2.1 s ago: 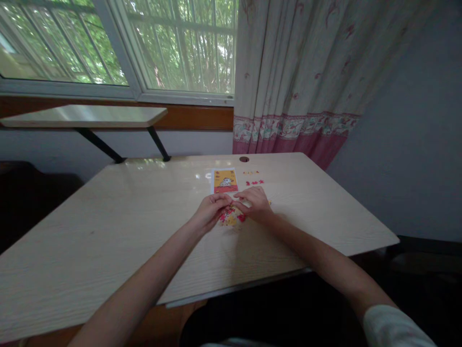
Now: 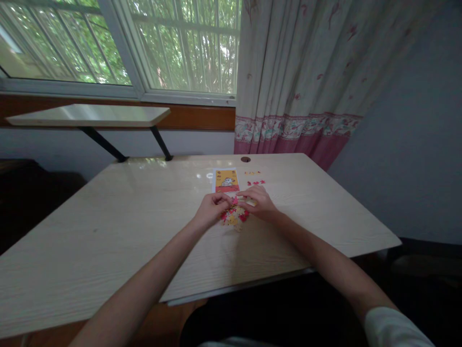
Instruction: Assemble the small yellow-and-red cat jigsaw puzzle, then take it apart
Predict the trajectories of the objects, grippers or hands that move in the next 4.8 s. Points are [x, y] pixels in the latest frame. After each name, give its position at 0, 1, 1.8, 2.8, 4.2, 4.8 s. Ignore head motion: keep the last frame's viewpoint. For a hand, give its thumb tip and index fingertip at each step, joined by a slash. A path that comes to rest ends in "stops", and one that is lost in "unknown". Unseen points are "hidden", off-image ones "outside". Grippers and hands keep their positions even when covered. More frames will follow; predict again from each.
red puzzle piece: [235, 200] [252, 182] [269, 181] stops
white puzzle piece with black lines: hidden hidden hidden [235, 200] [237, 200] [262, 180]
left hand: [232, 204]/[231, 204] [235, 216]/[236, 213] [233, 214]/[235, 214] [231, 203]/[232, 202] [234, 205]/[235, 199] [219, 198]/[221, 198]
right hand: [238, 204]/[237, 196] [255, 186]/[252, 181] [271, 182]/[271, 180] [238, 207]/[236, 200] [240, 206]/[238, 198] [264, 186]/[264, 179]

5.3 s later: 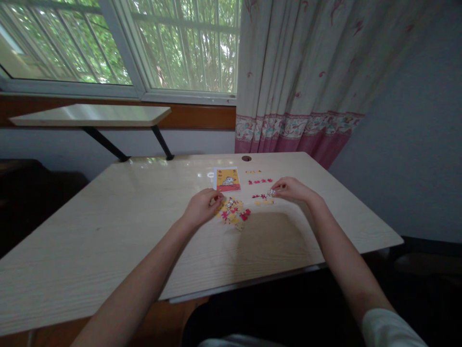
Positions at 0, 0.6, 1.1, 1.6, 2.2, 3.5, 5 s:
red-and-white puzzle piece: hidden hidden hidden hidden [239, 208] [237, 202] [261, 178]
left hand: [221, 200]/[223, 200] [220, 200]/[221, 201] [220, 200]/[222, 202] [234, 211]/[232, 212] [233, 211]/[237, 211] [234, 206]/[235, 200] [222, 200]/[222, 200]
right hand: [273, 193]/[271, 190] [275, 196]/[272, 193] [274, 196]/[272, 194] [248, 214]/[245, 209] [242, 212]/[242, 212] [241, 205]/[240, 199] [266, 181]/[264, 176]

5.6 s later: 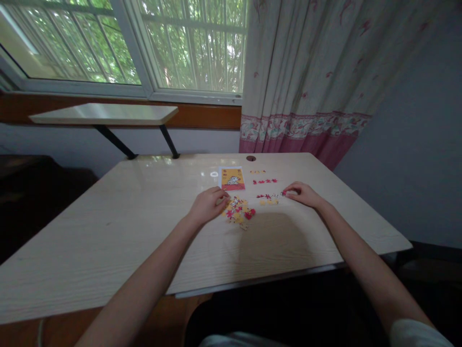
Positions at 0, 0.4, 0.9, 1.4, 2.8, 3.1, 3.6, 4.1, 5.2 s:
red puzzle piece: hidden hidden hidden hidden [244, 203] [255, 187] [267, 179] [280, 179] hidden
left hand: [227, 199]/[227, 199] [228, 199]/[228, 199] [227, 200]/[228, 201] [234, 206]/[234, 206] [242, 206]/[240, 208] [233, 196]/[232, 196] [219, 197]/[220, 199] [218, 200]/[219, 202] [223, 203]/[226, 201]
right hand: [287, 195]/[284, 192] [286, 196]/[283, 192] [284, 194]/[282, 193] [256, 215]/[253, 210] [246, 208]/[244, 202] [258, 194]/[257, 187] [270, 183]/[269, 177] [282, 180]/[282, 178] [269, 188]/[264, 186]

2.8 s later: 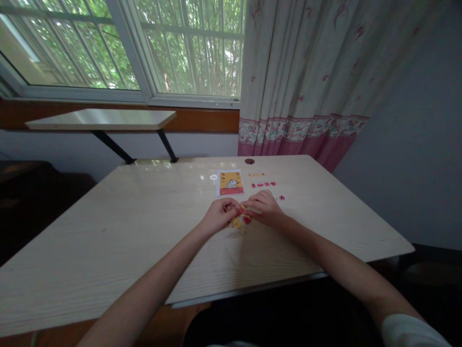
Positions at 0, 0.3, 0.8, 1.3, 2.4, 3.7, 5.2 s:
red puzzle piece: [242, 207] [253, 191] [265, 182] [279, 182] hidden [279, 184] [279, 184]
white puzzle piece with dark markings: hidden hidden hidden hidden hidden [240, 206] [262, 187]
left hand: [240, 210]/[239, 212] [231, 200]/[230, 200] [217, 202]/[218, 203] [216, 204]/[217, 206] [221, 208]/[224, 205] [240, 206]/[235, 207] [224, 204]/[225, 205]
right hand: [244, 212]/[242, 206] [257, 197]/[255, 190] [269, 186]/[267, 180] [281, 183]/[281, 181] [267, 191]/[263, 189] [243, 209]/[243, 204] [267, 191]/[264, 184]

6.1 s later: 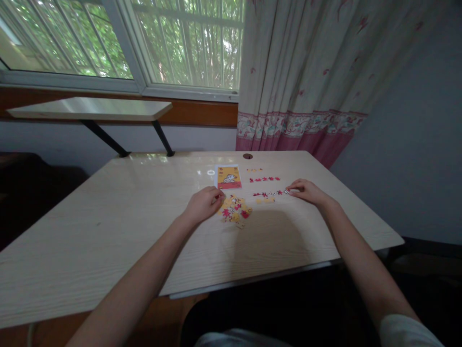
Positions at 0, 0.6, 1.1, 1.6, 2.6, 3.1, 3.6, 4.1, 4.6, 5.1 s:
yellow puzzle piece: hidden hidden hidden [241, 204] [249, 190] [259, 181] [266, 168] stops
left hand: [221, 199]/[223, 200] [221, 199]/[223, 201] [227, 203]/[229, 204] [241, 209]/[241, 212] [237, 202]/[236, 201] [218, 198]/[219, 200] [215, 198]/[217, 200] [216, 198]/[217, 200] [215, 199]/[217, 202] [232, 208]/[231, 208]
right hand: [290, 193]/[286, 190] [263, 206]/[260, 202] [252, 214]/[250, 212] [245, 213]/[244, 208] [252, 194]/[251, 189] [262, 185]/[261, 179] [267, 168]/[268, 167] [267, 171]/[267, 169] [259, 171]/[258, 170] [240, 210]/[237, 206]

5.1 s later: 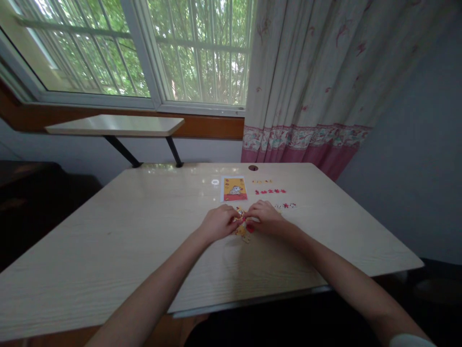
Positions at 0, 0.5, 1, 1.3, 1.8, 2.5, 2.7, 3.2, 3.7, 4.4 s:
red puzzle piece: [243, 219] [241, 219] [240, 214] [242, 209] [246, 206] [265, 192] [287, 184] [290, 189] [290, 189] hidden
yellow puzzle piece with dark marking: hidden hidden hidden hidden hidden hidden hidden hidden [226, 214] [235, 208]
left hand: [239, 221]/[238, 221] [239, 223]/[236, 223] [239, 218]/[240, 213] [242, 212]/[240, 210] [239, 208]/[237, 207] [226, 206]/[228, 207] [223, 213]/[225, 214] [225, 217]/[229, 214] [224, 217]/[227, 215] [235, 208]/[230, 208]
right hand: [247, 223]/[244, 218] [243, 223]/[242, 220] [243, 220]/[243, 214] [244, 216]/[245, 209] [250, 211]/[249, 204] [269, 195]/[267, 189] [288, 186]/[287, 182] [292, 192]/[290, 190] [292, 192]/[290, 190] [271, 196]/[268, 193]

